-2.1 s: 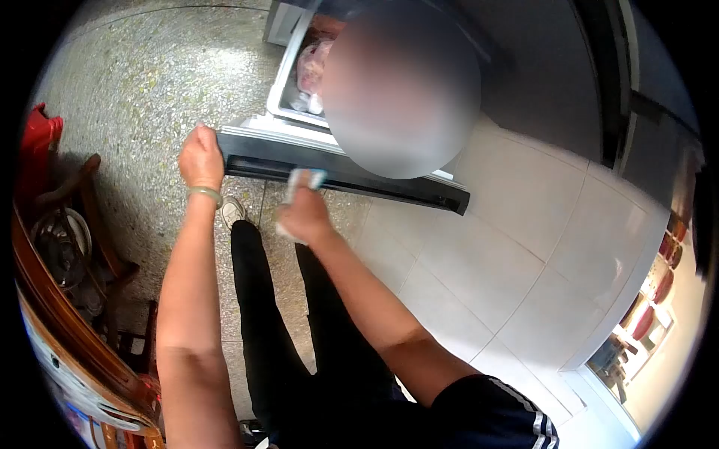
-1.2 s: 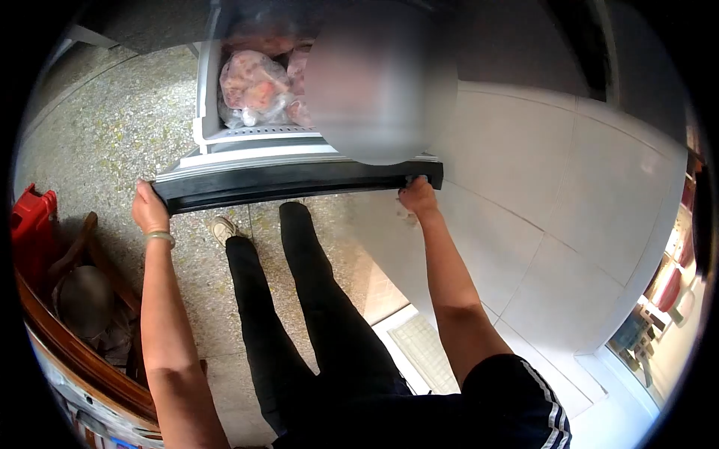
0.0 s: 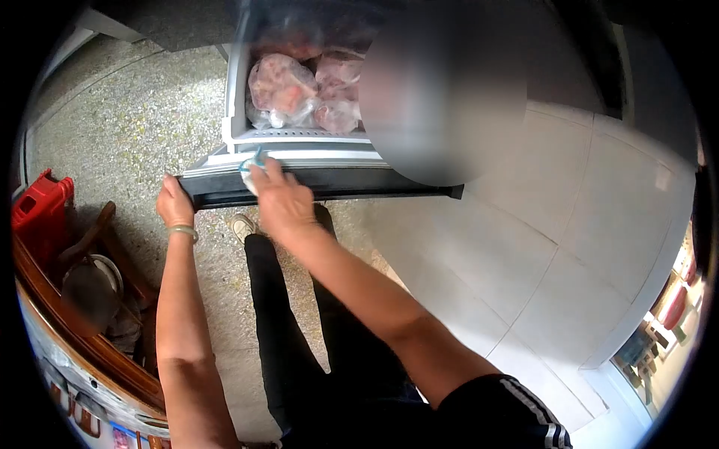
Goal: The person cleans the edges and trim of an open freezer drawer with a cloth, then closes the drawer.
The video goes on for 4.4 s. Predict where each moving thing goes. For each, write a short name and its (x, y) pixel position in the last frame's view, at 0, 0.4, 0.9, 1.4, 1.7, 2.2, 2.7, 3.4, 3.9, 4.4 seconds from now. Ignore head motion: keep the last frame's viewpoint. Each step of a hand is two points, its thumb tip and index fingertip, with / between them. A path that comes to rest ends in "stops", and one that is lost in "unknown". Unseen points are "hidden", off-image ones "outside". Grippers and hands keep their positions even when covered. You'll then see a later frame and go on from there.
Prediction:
white cloth with blue trim: (253, 172) (412, 164) (192, 176) (199, 172) (247, 172) (438, 167) (231, 172) (454, 203) (465, 197) (443, 153)
left hand: (164, 173)/(175, 183) (166, 175)/(178, 183) (166, 174)/(179, 182) (167, 174)/(179, 182) (166, 175)/(177, 182) (167, 174)/(179, 180) (164, 174)/(172, 184) (243, 153)/(234, 147) (255, 150)/(247, 149) (261, 150)/(252, 153)
right hand: (267, 199)/(255, 170) (416, 187)/(415, 158) (212, 188)/(203, 179) (216, 184)/(205, 175) (269, 185)/(247, 171) (424, 182)/(444, 160) (233, 195)/(212, 173) (462, 200)/(464, 192) (463, 184)/(461, 178) (439, 169)/(435, 158)

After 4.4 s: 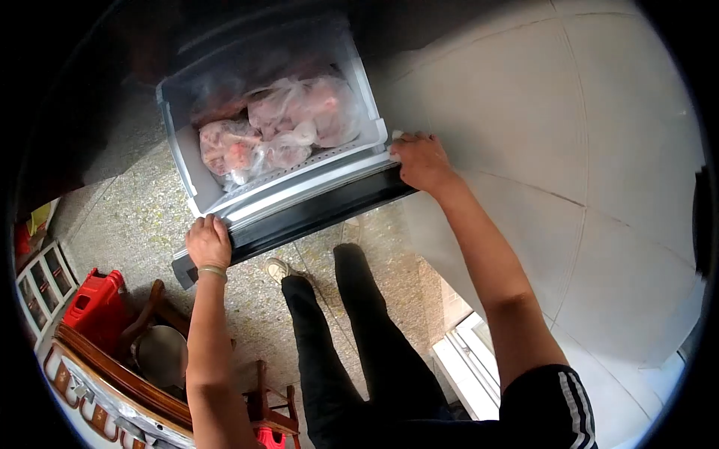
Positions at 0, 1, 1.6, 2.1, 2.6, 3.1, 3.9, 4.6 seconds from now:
white cloth with blue trim: (399, 141) (382, 131) (371, 108) (362, 97) (368, 108) (365, 104) (403, 160) (437, 197)
right hand: (402, 161)/(393, 150) (381, 138)/(373, 137) (370, 110)/(372, 101) (362, 70)/(357, 62) (383, 117)/(363, 108) (350, 65)/(352, 51) (396, 186)/(392, 151) (443, 208)/(442, 179)

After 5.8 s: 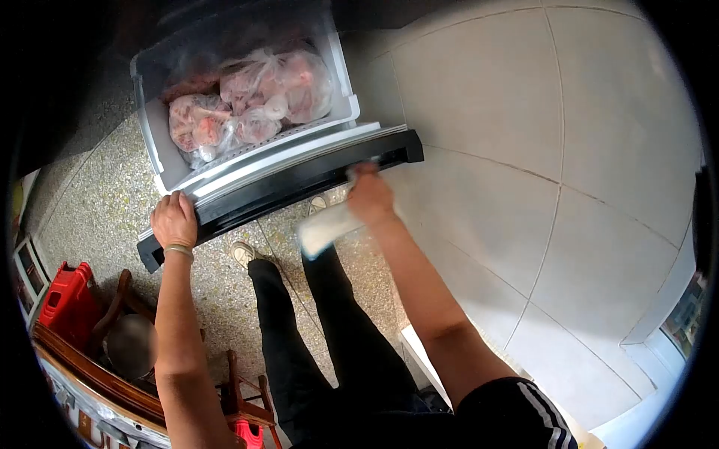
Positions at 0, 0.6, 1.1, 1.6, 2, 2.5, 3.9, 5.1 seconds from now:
white cloth with blue trim: (331, 224) (355, 183) (367, 189) (326, 189) (220, 261) (179, 279) (141, 255) (129, 258)
left hand: (181, 195)/(178, 197) (182, 194)/(178, 197) (181, 195)/(179, 196) (181, 194)/(179, 197) (156, 191)/(166, 185) (137, 257)/(143, 242) (155, 281)/(158, 261) (225, 344)/(230, 338)
right hand: (350, 196)/(352, 180) (358, 184)/(365, 165) (384, 186)/(385, 163) (325, 193)/(330, 188) (228, 234)/(221, 226) (182, 265)/(187, 236) (149, 276)/(139, 272) (127, 254)/(118, 245)

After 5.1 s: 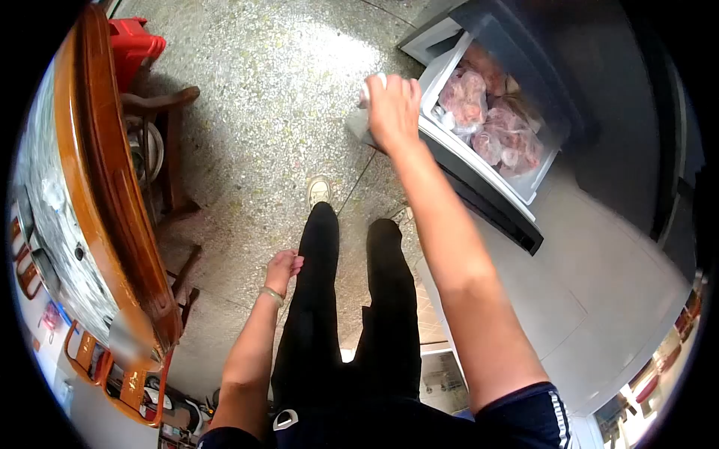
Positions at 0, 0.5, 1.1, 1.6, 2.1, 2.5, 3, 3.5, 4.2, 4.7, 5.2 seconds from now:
white cloth with blue trim: (366, 107) (375, 89) (468, 163) (550, 246) (535, 237) (553, 255) (545, 241) (519, 207) (540, 239) (540, 231) (527, 216)
left hand: (288, 255)/(295, 255) (293, 246)/(299, 247) (406, 108)/(405, 92) (412, 107)/(400, 105) (402, 101)/(382, 103) (399, 100)/(379, 102) (407, 103)/(389, 107) (403, 101)/(389, 100) (514, 201)/(514, 199) stops
right hand: (369, 102)/(377, 86) (375, 87)/(373, 79) (469, 180)/(470, 164) (551, 249)/(559, 245) (537, 231)/(536, 230) (548, 254)/(558, 248) (544, 243)/(543, 235) (503, 216)/(508, 198) (532, 248)/(543, 234) (528, 238)/(537, 226) (518, 228)/(531, 210)

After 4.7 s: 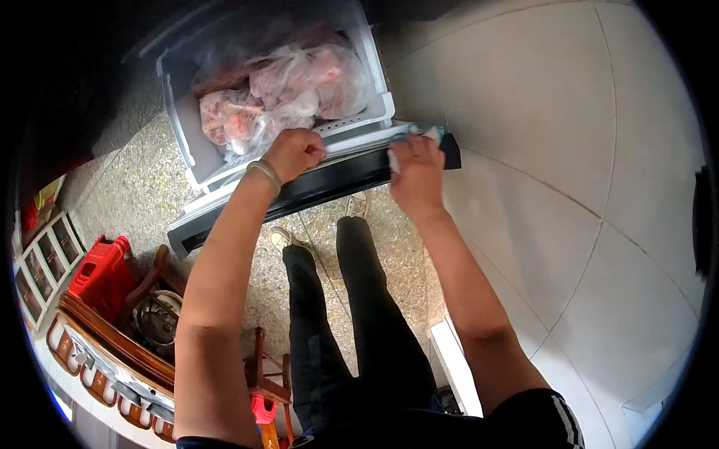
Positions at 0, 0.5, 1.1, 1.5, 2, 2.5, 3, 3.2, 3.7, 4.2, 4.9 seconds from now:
white cloth with blue trim: (411, 144) (349, 159) (296, 179) (353, 156) (224, 207) (244, 209) (176, 252) (182, 262) (212, 293) (280, 245) (192, 214)
left hand: (318, 155)/(318, 151) (303, 166)/(302, 160) (256, 174)/(253, 171) (184, 219)/(182, 215) (173, 219)/(175, 216) (162, 223)/(160, 211) (155, 262)/(159, 251) (167, 270)/(175, 253) (235, 311)/(222, 303) (168, 225)/(168, 221) (172, 216)/(172, 214)
right hand: (399, 170)/(393, 145) (356, 182)/(343, 149) (275, 205)/(259, 170) (355, 180)/(345, 136) (212, 229)/(193, 196) (237, 218)/(214, 187) (170, 249)/(161, 210) (177, 263)/(172, 225) (266, 295)/(250, 249) (290, 260)/(289, 247) (208, 222)/(187, 204)

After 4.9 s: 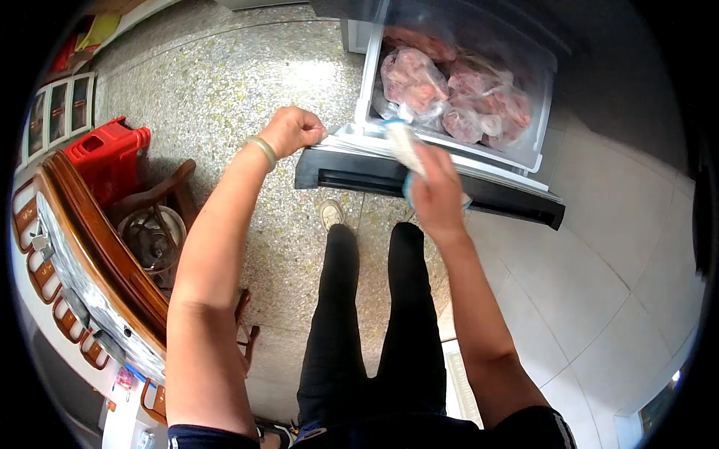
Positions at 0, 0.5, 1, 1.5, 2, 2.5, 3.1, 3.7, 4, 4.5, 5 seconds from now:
white cloth with blue trim: (409, 155) (367, 167) (450, 188) (447, 174) (355, 151) (441, 189) (366, 158) (362, 169) (446, 194) (467, 190) (410, 177)
left hand: (322, 134)/(318, 133) (323, 136)/(320, 136) (324, 139)/(322, 136) (328, 136)/(320, 140) (316, 138)/(313, 140) (327, 144)/(326, 137) (326, 138)/(323, 139) (322, 133)/(322, 134) (327, 138)/(324, 137) (353, 142)/(344, 138) (343, 142)/(343, 139)
right hand: (423, 175)/(415, 143) (377, 158)/(365, 151) (471, 184)/(461, 169) (448, 172)/(444, 164) (344, 151)/(342, 146) (466, 182)/(459, 166) (349, 154)/(347, 147) (312, 157)/(313, 149) (477, 184)/(471, 174) (481, 190)/(481, 177) (381, 165)/(378, 157)

